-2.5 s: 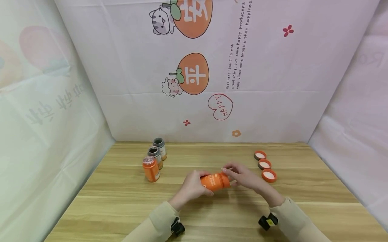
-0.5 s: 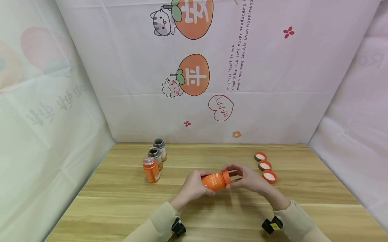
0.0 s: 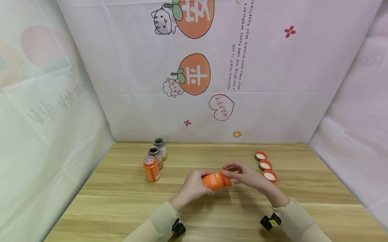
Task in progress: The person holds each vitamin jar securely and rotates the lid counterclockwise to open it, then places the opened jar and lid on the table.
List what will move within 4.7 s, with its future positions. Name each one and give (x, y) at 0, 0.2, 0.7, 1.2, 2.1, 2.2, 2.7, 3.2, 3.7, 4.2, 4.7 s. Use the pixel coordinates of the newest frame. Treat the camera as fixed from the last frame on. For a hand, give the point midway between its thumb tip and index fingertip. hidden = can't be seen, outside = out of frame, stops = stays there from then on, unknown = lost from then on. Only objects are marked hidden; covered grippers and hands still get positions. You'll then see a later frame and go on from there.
orange vitamin jar: (213, 181) (213, 181) (213, 182) (212, 182) (211, 179) (210, 178) (205, 176) (197, 175) (192, 175) (186, 175) (180, 176)
orange jar lid: (227, 179) (227, 181) (227, 181) (226, 178) (230, 176) (230, 176) (235, 175) (237, 177) (240, 177) (244, 176) (251, 180)
left hand: (218, 185) (218, 186) (218, 185) (218, 186) (215, 183) (215, 182) (210, 180) (203, 177) (198, 177) (193, 177) (186, 177)
right hand: (228, 171) (227, 171) (226, 174) (226, 176) (230, 174) (231, 174) (237, 174) (240, 175) (241, 175) (245, 174) (250, 179)

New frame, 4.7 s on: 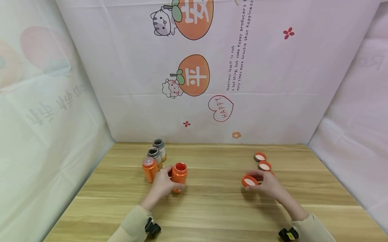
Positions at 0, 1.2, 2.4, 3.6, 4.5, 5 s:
orange vitamin jar: (179, 177) (166, 178) (155, 182) (146, 182) stops
orange jar lid: (250, 182) (263, 187) (269, 190) (274, 189) stops
left hand: (185, 178) (173, 179) (160, 184) (151, 185) (148, 187) (146, 195)
right hand: (250, 180) (264, 187) (271, 188) (278, 190) (281, 192) (287, 203)

